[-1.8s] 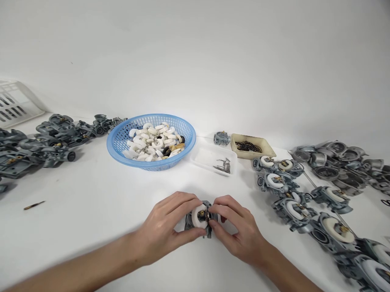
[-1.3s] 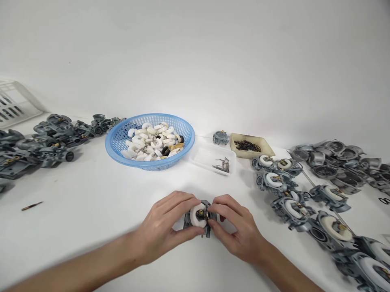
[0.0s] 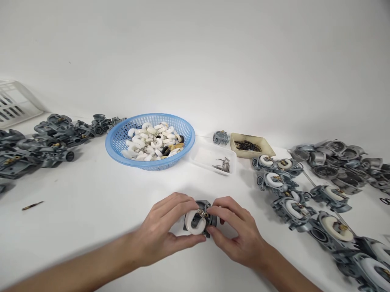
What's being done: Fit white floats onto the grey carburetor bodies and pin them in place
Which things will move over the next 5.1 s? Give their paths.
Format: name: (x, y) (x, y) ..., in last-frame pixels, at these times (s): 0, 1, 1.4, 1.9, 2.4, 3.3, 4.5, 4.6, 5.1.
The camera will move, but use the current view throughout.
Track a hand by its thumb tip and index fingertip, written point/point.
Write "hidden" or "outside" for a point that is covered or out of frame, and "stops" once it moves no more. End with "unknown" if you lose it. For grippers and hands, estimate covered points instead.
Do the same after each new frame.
white plastic float: (196, 221) (196, 224) (196, 223) (197, 223) (198, 225) (200, 222) (197, 221) (197, 221) (191, 215)
left hand: (204, 235)/(200, 209) (206, 237)/(203, 213) (205, 234)/(204, 211) (202, 229)/(204, 208) (204, 234)/(206, 210) (198, 227)/(204, 208) (199, 223)/(203, 212) (196, 221)/(204, 212) (190, 205)/(198, 204)

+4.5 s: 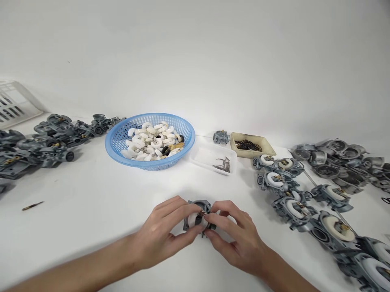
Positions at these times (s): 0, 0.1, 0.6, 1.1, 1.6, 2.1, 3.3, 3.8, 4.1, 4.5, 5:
grey carburetor body: (201, 217) (201, 217) (202, 217) (201, 215) (201, 215) (201, 215) (201, 220) (196, 220) (195, 224) stops
white plastic float: (197, 221) (197, 221) (191, 215) (195, 236) (201, 232) (198, 219) (198, 213) stops
left hand: (199, 223)/(203, 212) (196, 221)/(204, 212) (190, 205)/(198, 204) (196, 226)/(204, 226) (207, 249)/(205, 214) (200, 228)/(200, 204) (200, 223)/(204, 205) (204, 227)/(202, 206) (205, 230)/(203, 209) stops
right hand: (212, 228)/(206, 221) (212, 228)/(206, 220) (213, 226)/(207, 213) (214, 231)/(206, 229) (221, 230)/(212, 231) (222, 220)/(214, 220) (213, 220)/(210, 208) (227, 197)/(222, 194) (227, 173)/(227, 176) (221, 167)/(223, 162) (217, 163)/(219, 158)

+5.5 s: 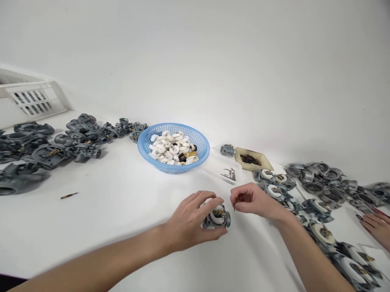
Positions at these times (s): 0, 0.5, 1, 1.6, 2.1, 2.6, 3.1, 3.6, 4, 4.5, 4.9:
thin metal hinge pin: (234, 208) hidden hidden (239, 228) (235, 200) (229, 204) (226, 204) (226, 206) stops
left hand: (223, 230)/(224, 205) (221, 227)/(230, 222) (222, 225)/(230, 223) (221, 225)/(222, 208) (215, 218)/(219, 203) (214, 222)/(219, 204) (215, 219)/(221, 204) stops
right hand: (234, 208)/(234, 207) (228, 238)/(226, 233) (230, 234)/(233, 211) (240, 227)/(241, 213) (234, 198)/(234, 196) (229, 201)/(229, 201) (228, 204)/(228, 204) (228, 204)/(228, 204) (227, 204)/(226, 205) (230, 202)/(227, 205) (230, 201)/(225, 206)

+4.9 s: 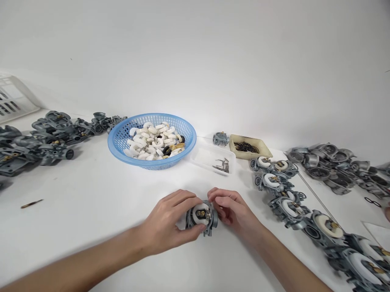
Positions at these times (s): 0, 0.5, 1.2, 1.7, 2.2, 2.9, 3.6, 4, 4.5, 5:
left hand: (201, 220)/(206, 205) (200, 220)/(205, 204) (198, 229)/(205, 202) (202, 231)/(204, 204) stops
right hand: (215, 198)/(211, 203) (213, 199)/(209, 202) (212, 211)/(208, 205) (215, 219)/(211, 208) (213, 223)/(211, 210) (214, 221)/(212, 210) (214, 219)/(210, 209) (215, 220)/(211, 211) stops

